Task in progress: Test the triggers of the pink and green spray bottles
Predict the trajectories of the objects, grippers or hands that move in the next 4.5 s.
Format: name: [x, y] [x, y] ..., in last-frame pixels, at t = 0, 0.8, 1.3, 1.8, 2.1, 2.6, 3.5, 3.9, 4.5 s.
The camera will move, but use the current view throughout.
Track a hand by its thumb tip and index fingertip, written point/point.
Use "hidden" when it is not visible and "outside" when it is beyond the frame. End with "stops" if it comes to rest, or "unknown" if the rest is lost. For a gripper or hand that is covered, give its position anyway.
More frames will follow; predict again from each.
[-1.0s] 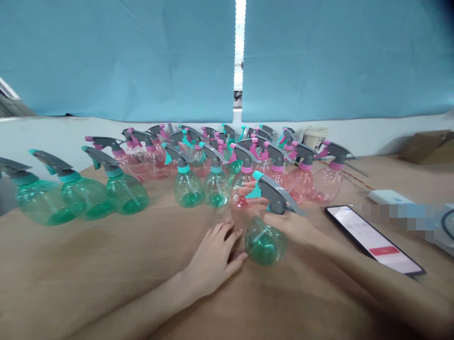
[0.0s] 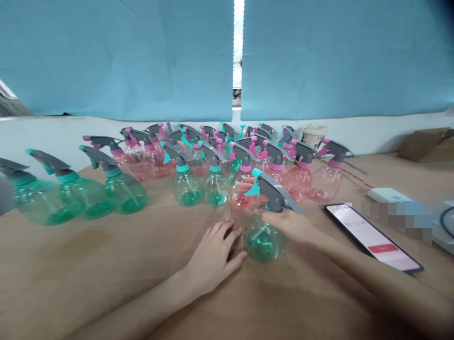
green spray bottle with gray head: [266, 226] [266, 225] [268, 228] [266, 228] [243, 233] [178, 242] [142, 225] [149, 201] [157, 191]
left hand: [244, 254]/[243, 233] [244, 255]/[243, 232] [243, 254]/[243, 233] [251, 266]/[246, 229] [252, 275]/[234, 219] [191, 279]/[168, 225] [154, 246]/[126, 207] [114, 222]/[109, 211] [131, 228]/[121, 212]
right hand: [260, 211]/[257, 215] [261, 212]/[258, 214] [264, 213]/[257, 213] [258, 211]/[257, 212] [225, 217]/[221, 212] [142, 243]/[139, 235] [111, 229]/[130, 210] [130, 197]/[149, 193] [140, 183]/[152, 177]

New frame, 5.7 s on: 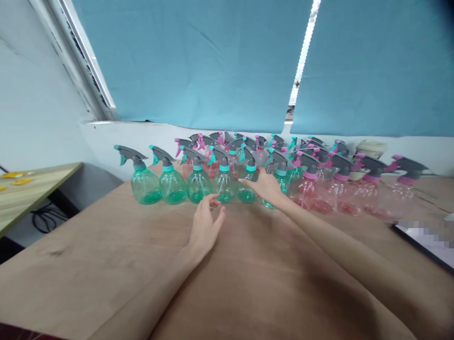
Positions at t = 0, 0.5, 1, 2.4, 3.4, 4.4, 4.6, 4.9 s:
green spray bottle with gray head: [248, 181] [250, 183] [258, 217] [339, 218] [341, 219] [342, 219] stops
left hand: [222, 208]/[218, 197] [225, 209]/[222, 199] [262, 242]/[244, 203] [293, 236]/[294, 214] [291, 238]/[294, 225] stops
right hand: [241, 179]/[257, 171] [244, 183]/[256, 174] [262, 228]/[256, 204] [325, 198]/[315, 184] [329, 198]/[316, 190] [329, 201]/[332, 198] [332, 201]/[340, 198] [332, 201]/[343, 200]

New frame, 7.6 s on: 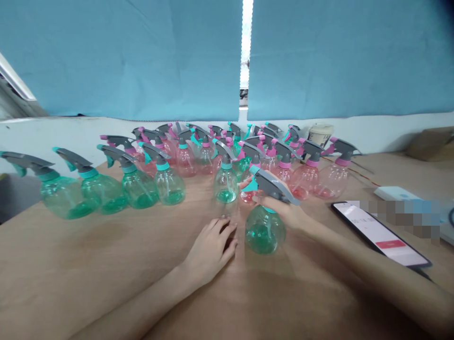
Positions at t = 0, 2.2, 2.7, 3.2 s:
right hand: [257, 201]/[262, 197] [260, 202]/[257, 198] [260, 202]/[264, 201] [256, 202]/[245, 188]

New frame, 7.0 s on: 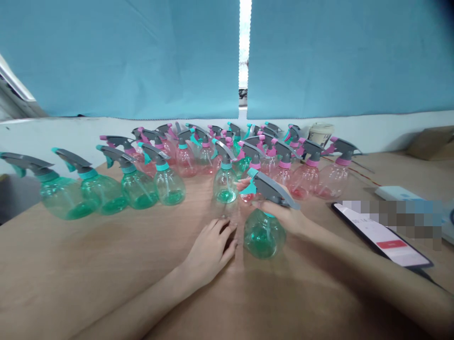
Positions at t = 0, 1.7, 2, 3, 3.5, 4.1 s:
green spray bottle with gray head: [266, 224] [266, 224] [265, 224] [262, 225] [210, 211] [192, 185]
left hand: [235, 241]/[239, 228] [235, 240]/[238, 227] [235, 241]/[238, 227] [226, 248]/[230, 235] [176, 255]/[187, 251] [167, 252]/[177, 245]
right hand: [255, 206]/[243, 186] [253, 204]/[239, 186] [253, 203]/[240, 183] [261, 229]/[257, 189] [209, 218]/[218, 201] [188, 185]/[197, 169]

